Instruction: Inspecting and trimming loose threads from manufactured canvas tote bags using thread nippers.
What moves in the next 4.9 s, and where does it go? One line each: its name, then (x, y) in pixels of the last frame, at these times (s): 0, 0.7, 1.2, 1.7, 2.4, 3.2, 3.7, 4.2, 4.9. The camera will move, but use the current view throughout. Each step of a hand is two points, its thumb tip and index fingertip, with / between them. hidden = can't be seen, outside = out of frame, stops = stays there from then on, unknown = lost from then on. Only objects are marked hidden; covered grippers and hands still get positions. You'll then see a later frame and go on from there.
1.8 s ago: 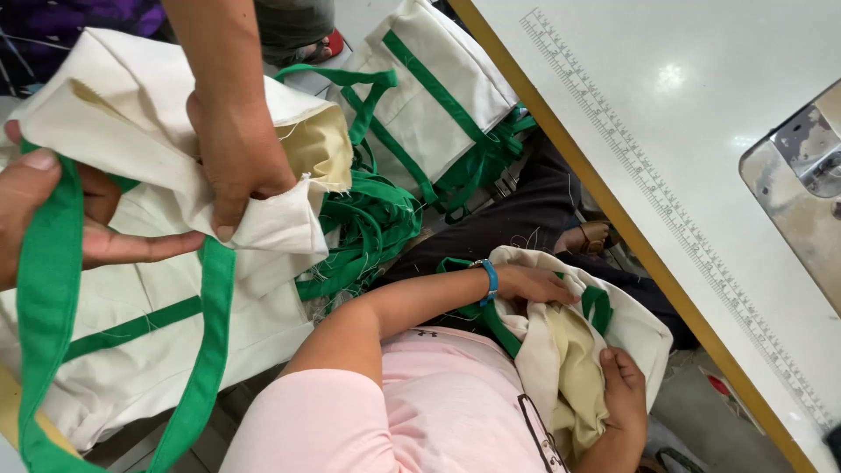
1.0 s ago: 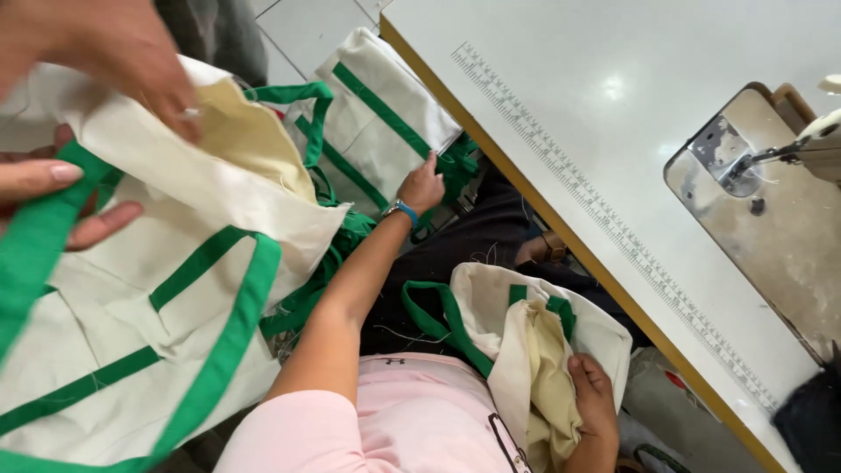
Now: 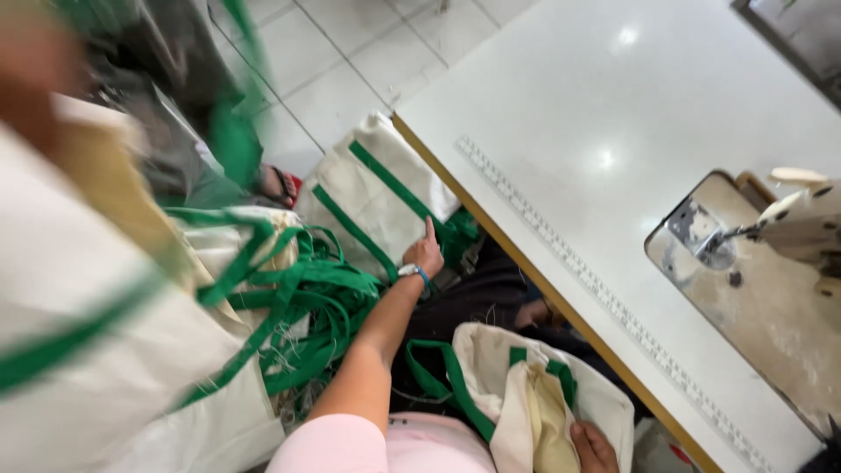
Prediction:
cream canvas tote bag with green handles: (539, 394) (563, 424) (594, 464) (619, 457) (585, 435) (551, 384) (531, 372) (518, 372) (524, 378)
left hand: (437, 251)/(428, 219) (466, 258)/(459, 255) (569, 409)/(584, 401) (579, 356)/(603, 360) (555, 425)/(568, 403) (535, 425)/(535, 403) (522, 439)/(524, 418) (524, 452)/(518, 426) (523, 456)/(514, 430)

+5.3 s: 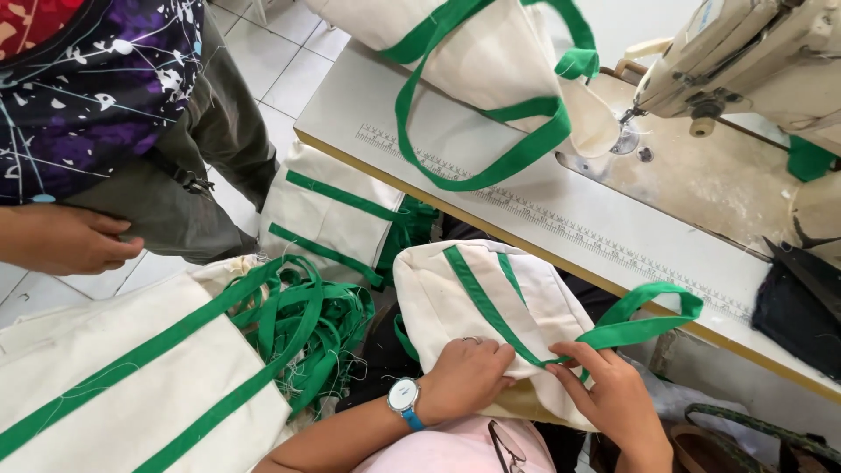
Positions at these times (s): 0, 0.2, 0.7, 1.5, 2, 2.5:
cream canvas tote bag with green handles: (494, 313) (496, 314) (498, 310) (500, 299) (513, 316) (513, 311)
left hand: (514, 381)/(499, 365) (509, 366)/(499, 358) (530, 358)/(519, 328) (501, 313)/(511, 318) (509, 299)/(516, 297) (488, 313)/(498, 296)
right hand: (552, 371)/(552, 350) (561, 365)/(563, 353) (543, 349)/(556, 342) (552, 369)/(541, 374) (534, 312)/(540, 284) (542, 303)/(539, 297)

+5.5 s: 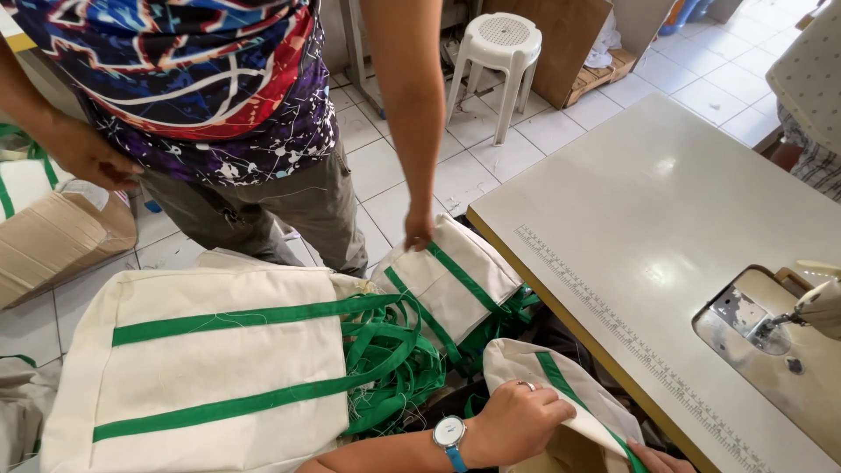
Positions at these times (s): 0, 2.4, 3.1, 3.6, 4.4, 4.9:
cream canvas tote bag with green handles: (565, 405) (559, 428) (562, 429) (564, 426) stops
left hand: (558, 415)/(564, 418) (438, 167)/(436, 165) (504, 262)/(503, 257) (498, 262)/(499, 257) (496, 265)/(494, 262) (494, 268)/(493, 263)
right hand: outside/(623, 442) outside/(633, 453) outside/(630, 461) outside/(632, 457) stops

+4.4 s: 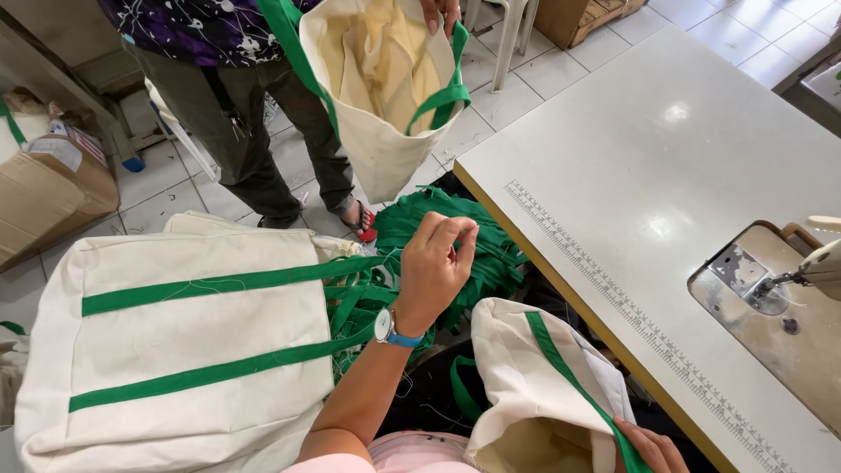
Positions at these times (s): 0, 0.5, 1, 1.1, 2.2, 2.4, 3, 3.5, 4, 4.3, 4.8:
cream canvas tote bag with green handles: (549, 388) (550, 388) (551, 387) (550, 386) (549, 385) (549, 386) (548, 385) (563, 405) (547, 411) (596, 398) (604, 402)
left hand: (474, 231)/(473, 227) (473, 234)/(471, 228) (471, 237)/(468, 232) (471, 237)/(468, 231) (471, 236)/(468, 230) (471, 236)/(468, 230) (474, 236)/(472, 231) (477, 238)/(476, 234) (482, 248)/(480, 246) outside/(636, 443) (530, 363)/(574, 372)
right hand: (617, 454)/(613, 419) (618, 448)/(615, 417) (613, 441)/(616, 415) (613, 443)/(614, 415) (612, 449)/(613, 418) (611, 441)/(616, 416) (611, 447)/(613, 416) (613, 437)/(615, 423) (614, 439)/(608, 428) (708, 434)/(704, 427) (677, 410)/(680, 401)

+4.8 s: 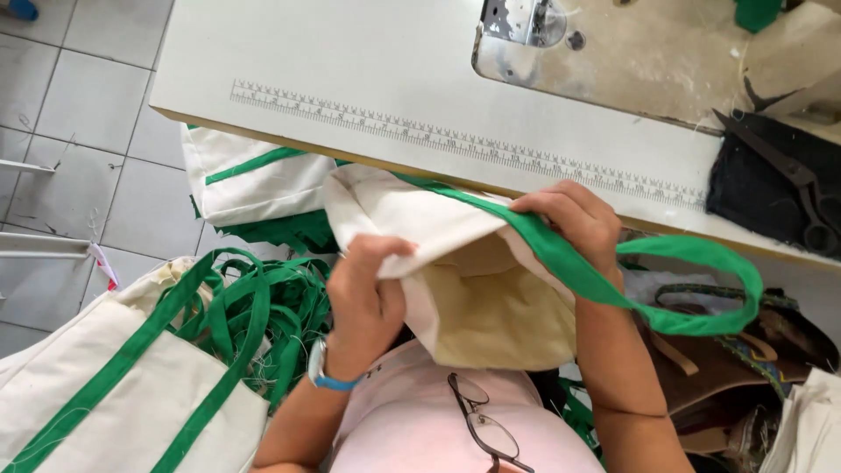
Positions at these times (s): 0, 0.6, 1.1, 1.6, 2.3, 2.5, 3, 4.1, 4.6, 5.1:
cream canvas tote bag with green handles: (453, 256) (470, 266) (459, 267) (280, 201) (372, 97) (375, 94) (372, 77) (404, 48) (399, 48) (408, 42)
left hand: (376, 270)/(413, 251) (420, 219)/(421, 217) (361, 220)/(377, 209) outside/(302, 19) (488, 98)/(488, 89) (487, 139)/(492, 110) (474, 128)/(479, 109) (513, 10)/outside stops
right hand: (512, 214)/(511, 203) (492, 225)/(482, 210) (471, 213)/(463, 199) (377, 158)/(380, 185) (501, 118)/(520, 140) (505, 130)/(529, 158) (512, 138)/(503, 112) (549, 70)/(541, 41) (564, 25)/(569, 19) outside

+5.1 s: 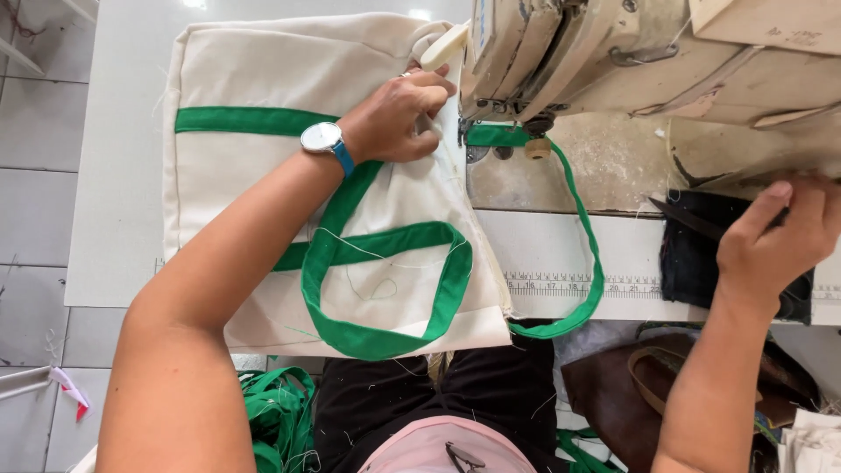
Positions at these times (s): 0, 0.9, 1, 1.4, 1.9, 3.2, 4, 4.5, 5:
cream canvas tote bag with green handles: (328, 184) (328, 206) (328, 215) (337, 254) (331, 252) (318, 239) (323, 224) (321, 222) (312, 211)
left hand: (431, 129)/(424, 121) (431, 232)/(426, 224) (411, 270)/(400, 264) (496, 375)/(494, 316) (461, 330)/(456, 327) (415, 380)/(401, 364) (436, 277)/(438, 283) (448, 252)/(454, 209) (436, 235)/(442, 160)
right hand: (791, 183)/(781, 185) (596, 311)/(588, 285) (514, 339)/(508, 301) (511, 325)/(502, 324) (547, 244)/(542, 255) (456, 319)/(454, 315) (451, 319)/(454, 327) (461, 321)/(458, 322) (465, 316)/(471, 327)

